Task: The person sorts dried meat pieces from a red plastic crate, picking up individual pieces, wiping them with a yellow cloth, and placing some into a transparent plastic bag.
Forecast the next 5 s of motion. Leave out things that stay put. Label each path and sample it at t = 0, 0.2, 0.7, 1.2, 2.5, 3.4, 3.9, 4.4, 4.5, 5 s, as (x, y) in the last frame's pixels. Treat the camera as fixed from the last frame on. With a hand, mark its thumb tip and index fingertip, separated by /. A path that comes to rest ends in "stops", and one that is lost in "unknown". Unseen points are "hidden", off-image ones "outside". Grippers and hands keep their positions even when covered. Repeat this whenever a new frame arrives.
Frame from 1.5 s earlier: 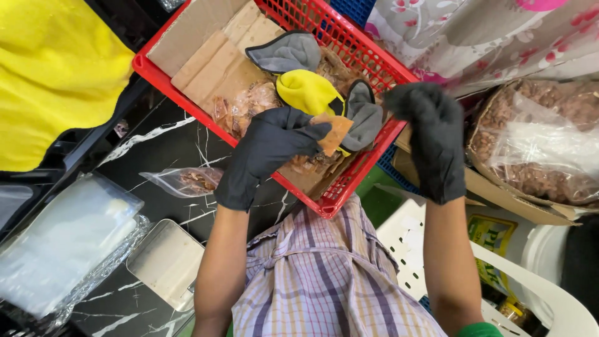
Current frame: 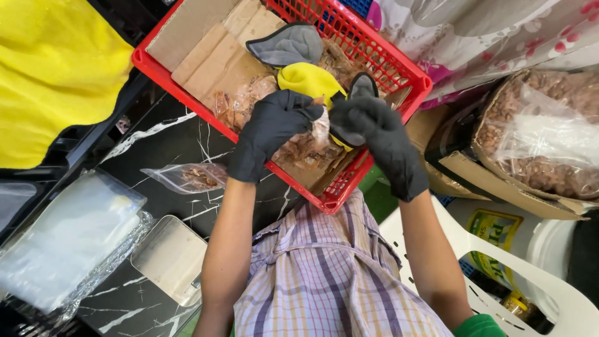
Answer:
tan dried meat piece with whitish patches: (320, 126) (326, 128) (337, 150) (336, 155) (354, 156) (328, 126) (322, 132) (321, 114) (324, 106) (352, 84)
left hand: (322, 112)/(314, 103) (328, 111)/(320, 106) (335, 126)/(330, 122) (327, 129)/(328, 127) (331, 162)/(339, 136) (312, 144)/(317, 125) (308, 135)/(308, 127) (313, 109)/(317, 105) (314, 106)/(315, 103) (286, 86)/(278, 99)
right hand: (339, 113)/(334, 101) (320, 139)/(320, 117) (330, 143)/(328, 129) (319, 150)/(323, 124) (361, 125)/(334, 129) (340, 117)/(334, 115) (337, 136)/(342, 114) (323, 117)/(325, 99) (321, 103)/(321, 86) (354, 96)/(358, 80)

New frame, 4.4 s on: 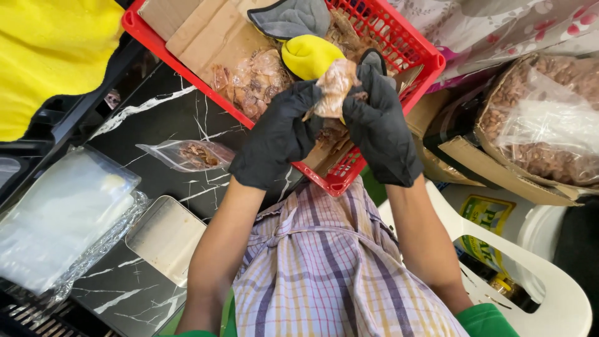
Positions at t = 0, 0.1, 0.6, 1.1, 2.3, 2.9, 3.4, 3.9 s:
tan dried meat piece with whitish patches: (334, 88) (338, 80) (368, 57) (367, 81) hidden hidden hidden hidden
pinkish tan dried meat piece: hidden hidden hidden (326, 90) (343, 55) (329, 69) (339, 42) (354, 31)
left hand: (326, 82)/(328, 79) (327, 79)/(326, 77) (294, 59)/(284, 73) (307, 91)/(313, 89) (327, 37)/(318, 32) (337, 75)/(300, 73) (294, 56)/(264, 28) (282, 75)/(276, 60)
right hand: (337, 91)/(340, 71) (337, 75)/(337, 57) (369, 69)/(374, 53) (378, 76)/(372, 73) outside (353, 45)/(341, 35) (350, 22)/(336, 35) (364, 44)/(366, 11)

